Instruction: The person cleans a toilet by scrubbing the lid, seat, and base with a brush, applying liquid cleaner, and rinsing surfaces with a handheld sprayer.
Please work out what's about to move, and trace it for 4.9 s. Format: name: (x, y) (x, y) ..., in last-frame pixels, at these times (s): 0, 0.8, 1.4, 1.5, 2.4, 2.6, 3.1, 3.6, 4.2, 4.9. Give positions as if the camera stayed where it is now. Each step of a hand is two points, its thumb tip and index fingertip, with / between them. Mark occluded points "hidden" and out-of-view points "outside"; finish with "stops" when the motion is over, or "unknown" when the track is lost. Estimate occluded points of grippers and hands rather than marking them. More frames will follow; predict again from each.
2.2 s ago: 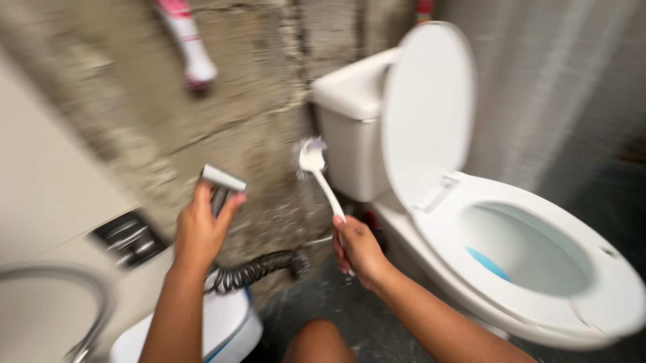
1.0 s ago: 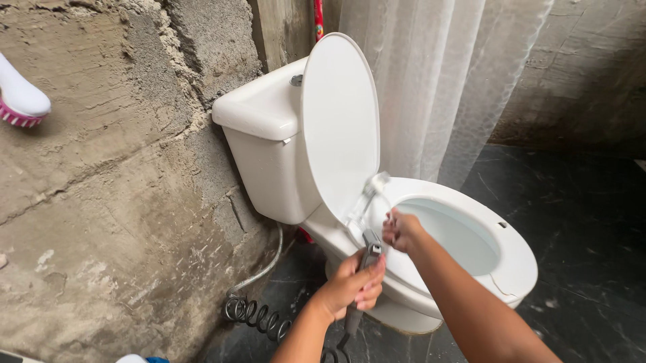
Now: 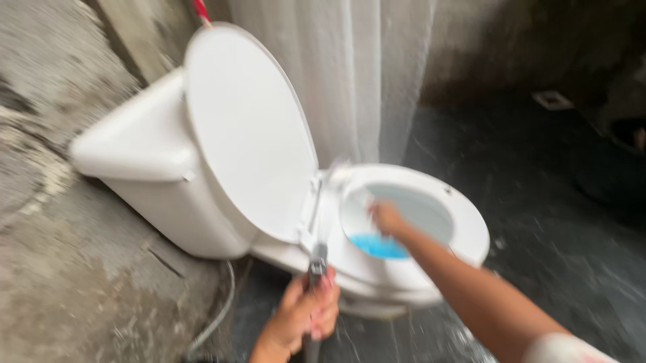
white toilet brush: (355, 189) (481, 229) (387, 303) (445, 307) (324, 267) (332, 208) (339, 260) (321, 278) (296, 261) (363, 301)
gray handheld sprayer with coiled hose: (316, 276) (382, 268) (407, 330) (400, 331) (324, 354) (331, 362) (309, 302) (262, 310) (260, 307) (269, 307)
left hand: (323, 283)/(333, 290) (386, 271)/(395, 285) (414, 344)/(413, 354) (410, 342)/(399, 358) outside/(333, 350) outside/(329, 351) (324, 312)/(297, 294) (274, 311)/(277, 307) (276, 314)/(275, 310) (285, 317)/(284, 309)
right hand: (374, 209)/(372, 213) (503, 244)/(499, 267) (418, 338)/(422, 351) (480, 336)/(470, 349) (350, 282)/(354, 299) (337, 224)/(340, 240) (355, 277)/(362, 297) (346, 295)/(342, 275) (337, 288)/(305, 266) (417, 334)/(382, 305)

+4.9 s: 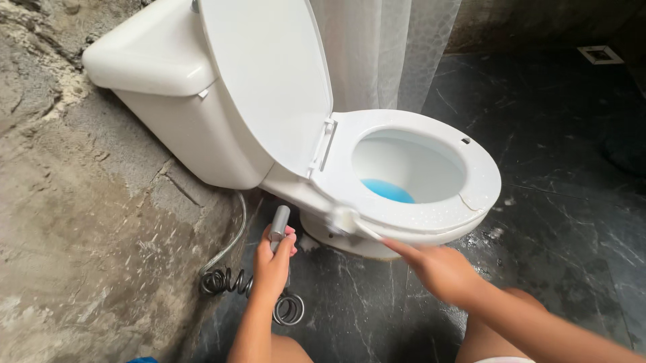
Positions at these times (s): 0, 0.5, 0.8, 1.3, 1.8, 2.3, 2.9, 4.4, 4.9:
white toilet brush: (367, 232) (380, 231) (531, 226) (498, 156) (514, 170) (541, 153) outside (314, 6) (278, 37)
gray handheld sprayer with coiled hose: (278, 229) (331, 220) (354, 220) (368, 237) (350, 235) (344, 233) (305, 219) (275, 218) (275, 221)
white toilet seat: (409, 169) (409, 169) (409, 169) (409, 169) (409, 169) (422, 170) (301, 64) (306, 48) (306, 48)
left hand: (293, 238)/(292, 232) (344, 231)/(342, 227) (365, 230)/(361, 225) (377, 245)/(370, 238) (359, 245)/(356, 236) (359, 250)/(333, 212) (332, 229)/(305, 184) (290, 217)/(273, 203) (290, 216)/(273, 199)
right hand: (415, 264)/(385, 237) (419, 264)/(398, 238) (555, 280)/(550, 244) (515, 174)/(508, 160) (521, 181)/(510, 186) (512, 176)/(520, 178) outside (327, 38)/(319, 61) (300, 77)/(300, 100)

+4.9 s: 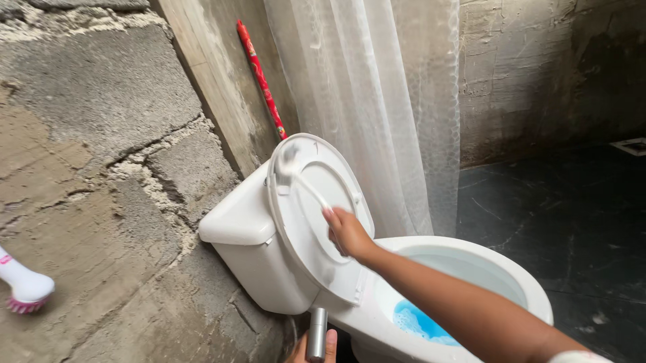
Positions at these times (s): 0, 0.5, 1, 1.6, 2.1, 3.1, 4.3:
white toilet brush: (311, 190) (375, 199) (376, 222) (378, 298) (390, 260) (374, 317) (366, 318)
gray handheld sprayer with coiled hose: (317, 339) (317, 338) (326, 342) (330, 350) (329, 355) (333, 343) (331, 343)
left hand: (330, 332)/(314, 316) (332, 330)/(321, 325) (337, 335)/(326, 331) (345, 342)/(332, 335) (345, 350)/(331, 344) (349, 339)/(337, 351) (345, 337)/(337, 346)
right hand: (328, 213)/(330, 229) (377, 197)/(373, 208) (383, 233)/(382, 249) (392, 310)/(386, 331) (392, 272)/(393, 280) (377, 323)/(376, 340) (396, 333)/(391, 329)

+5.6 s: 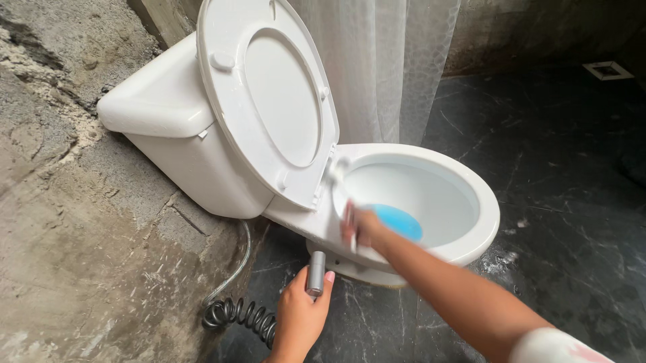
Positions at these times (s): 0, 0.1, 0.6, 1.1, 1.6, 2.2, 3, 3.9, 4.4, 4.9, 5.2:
white toilet brush: (345, 195) (344, 199) (379, 149) (351, 167) (349, 167) (416, 156) (387, 158) (450, 283) (467, 269) (504, 270) (357, 246)
gray handheld sprayer with coiled hose: (316, 278) (310, 276) (316, 289) (310, 290) (307, 299) (319, 295) (331, 284) (375, 270) (375, 276) (357, 278) (374, 289)
left hand: (333, 273)/(322, 275) (326, 271)/(316, 274) (330, 280)/(318, 277) (327, 283)/(313, 272) (322, 296)/(309, 289) (334, 289)/(321, 279) (348, 279)/(336, 271) (393, 269)/(378, 272) (393, 276)/(376, 283) (374, 278)/(362, 273) (388, 292)/(379, 277)
right hand: (352, 202)/(348, 210) (351, 207)/(346, 217) (369, 159)/(369, 170) (352, 175)/(352, 184) (352, 177)/(354, 183) (416, 162)/(412, 174) (389, 165)/(392, 175) (469, 306)/(472, 316) (482, 292)/(475, 297) (507, 294)/(499, 300) (368, 270)/(366, 267)

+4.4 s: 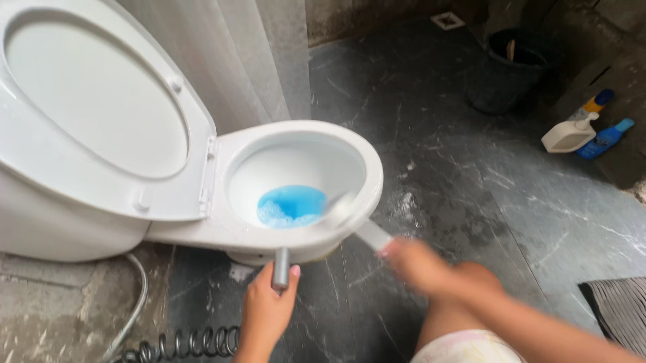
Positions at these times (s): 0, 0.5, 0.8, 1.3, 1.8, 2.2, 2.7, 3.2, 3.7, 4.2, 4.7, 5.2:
white toilet brush: (369, 232) (400, 222) (261, 247) (390, 216) (326, 140) (359, 169) (341, 149) (318, 138) (305, 227) (279, 218) (296, 222) (293, 217)
gray handheld sprayer with coiled hose: (281, 273) (263, 283) (280, 288) (247, 298) (277, 297) (284, 292) (278, 306) (281, 306) (270, 313) (255, 316) (231, 260) (213, 268)
left hand: (296, 268)/(285, 280) (279, 277)/(269, 275) (294, 286)/(284, 273) (262, 293)/(252, 290) (288, 293)/(278, 290) (294, 291)/(284, 290) (286, 306)/(278, 301) (290, 306)/(280, 298) (281, 308)/(271, 306) (266, 310)/(256, 301) (243, 259)/(236, 264) (228, 264)/(223, 266)
right hand: (386, 249)/(382, 255) (407, 242)/(403, 249) (277, 268)/(277, 265) (407, 232)/(406, 241) (333, 147)/(335, 156) (378, 178)/(387, 179) (360, 154)/(367, 152) (340, 142)/(343, 143) (318, 218)/(333, 235) (293, 216)/(311, 229) (312, 216)/(327, 232) (312, 208)/(335, 215)

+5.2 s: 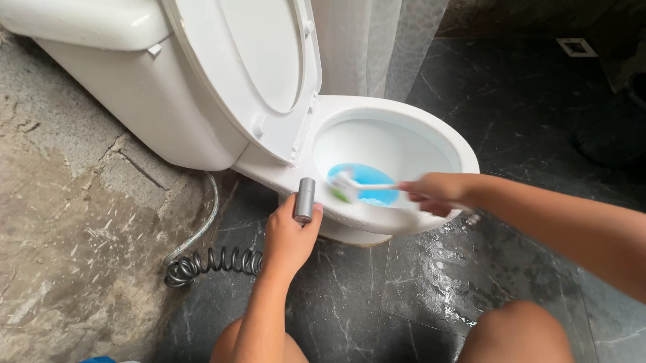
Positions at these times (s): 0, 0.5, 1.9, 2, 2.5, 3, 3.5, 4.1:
white toilet brush: (378, 187) (343, 143) (240, 184) (201, 189) outside outside (84, 303) (155, 271)
gray handheld sprayer with coiled hose: (304, 205) (281, 223) (239, 283) (212, 283) outside outside (124, 351) (177, 312)
purple cleaner bottle: hidden hidden hidden hidden hidden outside (314, 284) (294, 256)
left hand: (321, 205)/(312, 206) (297, 222)/(287, 220) (260, 303)/(242, 275) (229, 288)/(212, 266) outside outside (144, 345)/(141, 347) (191, 312)/(186, 313)
right hand: (399, 184)/(425, 198) (347, 136)/(349, 149) (243, 229)/(241, 213) (204, 237)/(203, 219) unknown

